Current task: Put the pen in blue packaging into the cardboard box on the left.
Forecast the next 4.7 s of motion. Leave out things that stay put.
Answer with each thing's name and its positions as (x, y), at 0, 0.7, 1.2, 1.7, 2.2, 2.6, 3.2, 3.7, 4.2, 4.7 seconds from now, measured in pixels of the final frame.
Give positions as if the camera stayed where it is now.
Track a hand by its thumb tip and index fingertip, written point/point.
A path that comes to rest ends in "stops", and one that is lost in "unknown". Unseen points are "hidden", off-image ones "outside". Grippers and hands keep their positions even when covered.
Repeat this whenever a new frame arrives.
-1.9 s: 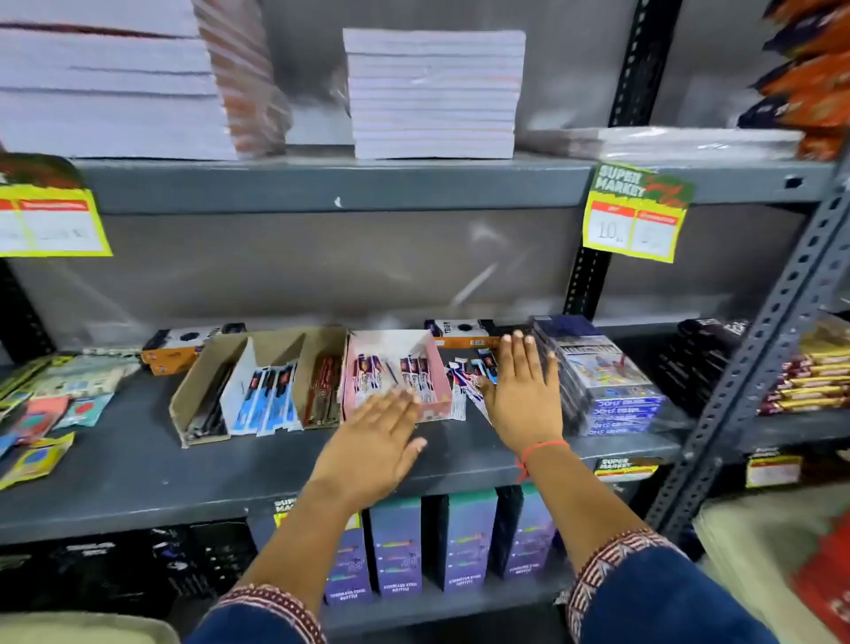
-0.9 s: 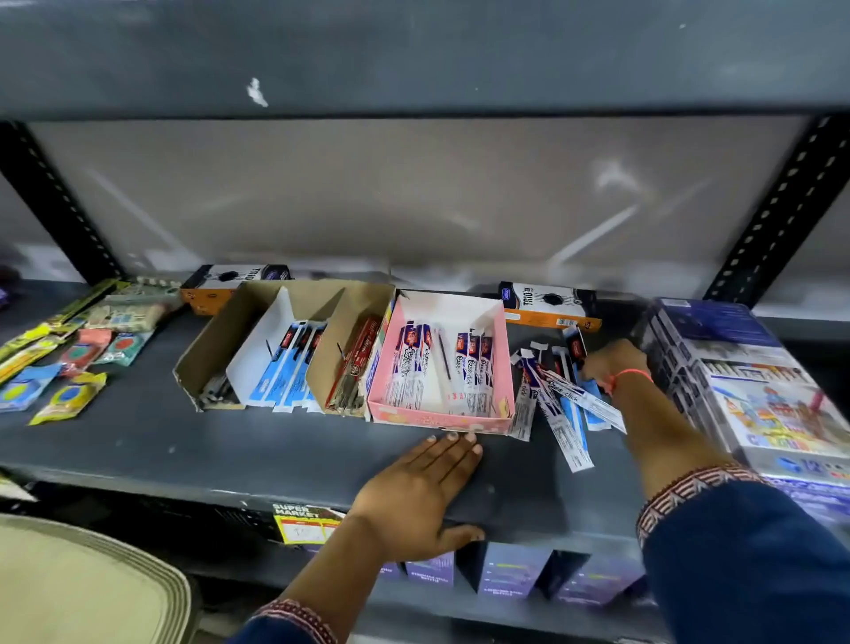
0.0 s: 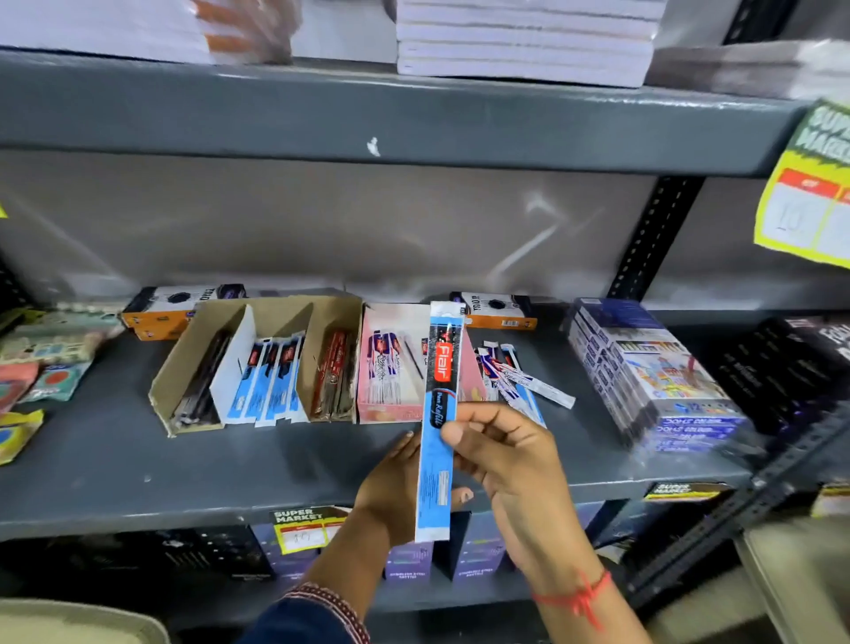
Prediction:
pen in blue packaging: (440, 421) (300, 401) (257, 385) (283, 377) stops
pen in blue packaging: (522, 389) (522, 389) (522, 389) (522, 389) (522, 389) (522, 389) (522, 389) (532, 388) (528, 354) (465, 392)
pen in white packaging: (534, 385) (534, 385) (534, 385) (534, 385) (534, 385) (522, 376) (515, 386) stops
left hand: (423, 462)/(427, 438) (323, 480)/(321, 421) (268, 478)/(266, 454) (267, 478)/(266, 455) (330, 460)/(310, 486) (465, 461)/(442, 412) (476, 452)/(462, 452) (477, 451)/(464, 454) (475, 453)/(463, 461) (458, 455)/(446, 436)
right hand: (433, 430)/(440, 425) (300, 403)/(302, 370) (263, 352)/(257, 344) (283, 334)/(278, 329) (505, 345)/(497, 339) (547, 386)/(541, 386) (518, 363)/(518, 365) (513, 369)/(514, 368) (514, 338)/(518, 331) (460, 374)/(462, 362)

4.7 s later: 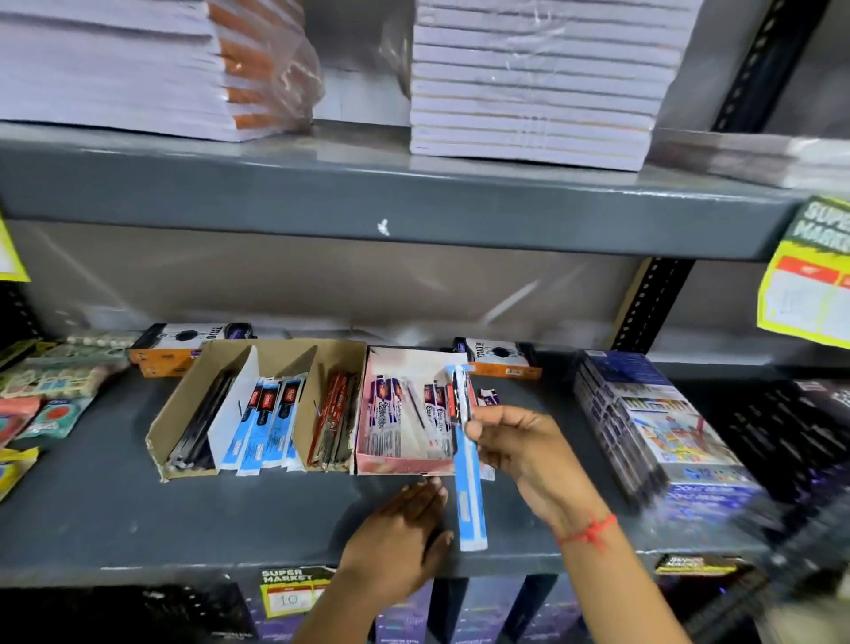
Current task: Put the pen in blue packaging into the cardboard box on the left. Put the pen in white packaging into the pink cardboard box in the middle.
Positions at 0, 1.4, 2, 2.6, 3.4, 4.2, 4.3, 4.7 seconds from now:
pen in blue packaging: (466, 455) (260, 392) (277, 425) (284, 422) stops
pen in white packaging: (490, 401) (490, 401) (490, 401) (501, 418) (513, 438) (504, 403) (497, 410) (475, 406)
left hand: (457, 517)/(446, 491) (270, 528)/(280, 512) (269, 534)/(278, 515) (306, 512)/(305, 459) (441, 504)/(426, 527) (449, 528)/(442, 472) (444, 538)/(428, 520) (447, 523)/(437, 480)
right hand: (461, 431)/(463, 420) (279, 365)/(272, 344) (283, 381)/(284, 377) (432, 372)/(431, 343) (512, 447)/(518, 449) (502, 432)/(507, 425) (493, 442)/(497, 435) (474, 439)/(478, 431)

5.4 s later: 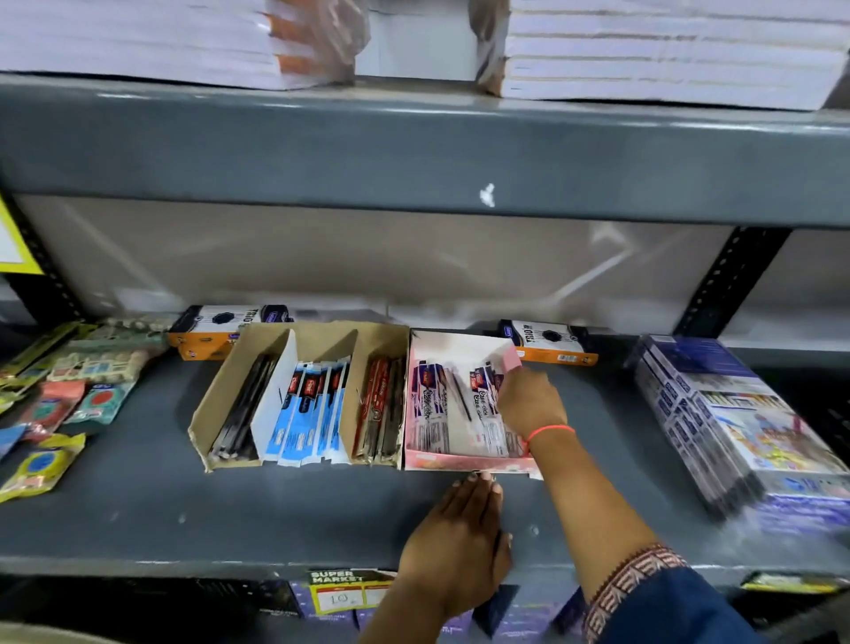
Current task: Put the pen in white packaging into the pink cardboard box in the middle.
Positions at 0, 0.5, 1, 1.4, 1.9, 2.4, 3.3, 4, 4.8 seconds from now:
pen in white packaging: hidden (579, 458) (575, 426) (550, 406) (473, 389) (451, 404) (485, 412) stops
pen in white packaging: (546, 427) (546, 427) (546, 427) (546, 427) (546, 427) (546, 427) (546, 427) (546, 446) (584, 387)
left hand: (502, 548)/(486, 528) (513, 519)/(505, 462) (516, 523)/(506, 463) (514, 542)/(508, 463) (507, 551)/(494, 532) (501, 549)/(493, 518) (504, 535)/(495, 516) stops
right hand: (525, 388)/(517, 384) (587, 470)/(586, 465) (561, 451)/(579, 443) (541, 444)/(551, 432) (482, 405)/(484, 390) (455, 419)/(445, 425) (553, 431)/(558, 429) (538, 420)/(540, 436) (571, 402)/(580, 396)

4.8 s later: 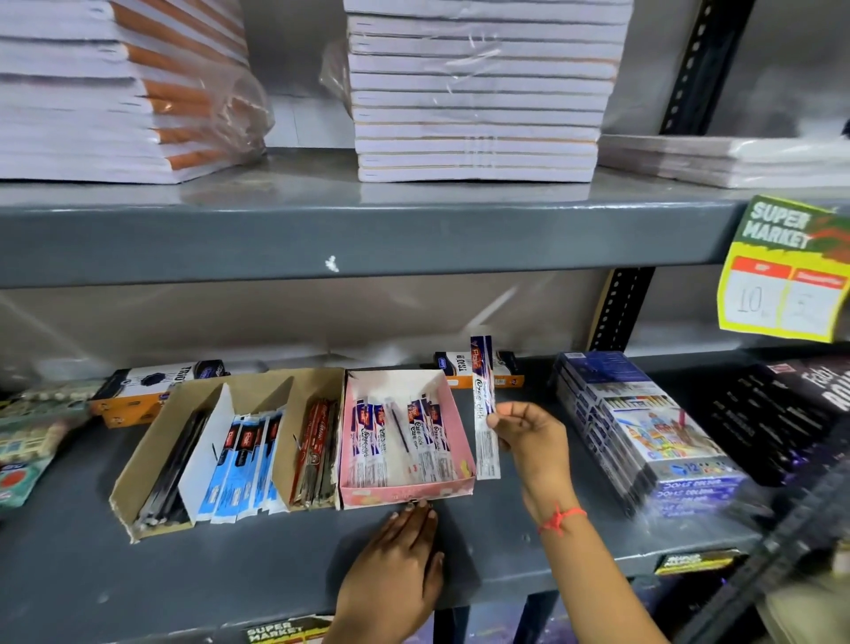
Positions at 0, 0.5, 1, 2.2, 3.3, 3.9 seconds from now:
pen in white packaging: (485, 406) (406, 427) (400, 440) stops
right hand: (488, 421)/(491, 415) (418, 434)/(411, 425) (413, 429)/(411, 430) (426, 441)/(418, 443) (367, 468)/(357, 425) (355, 454)/(352, 408)

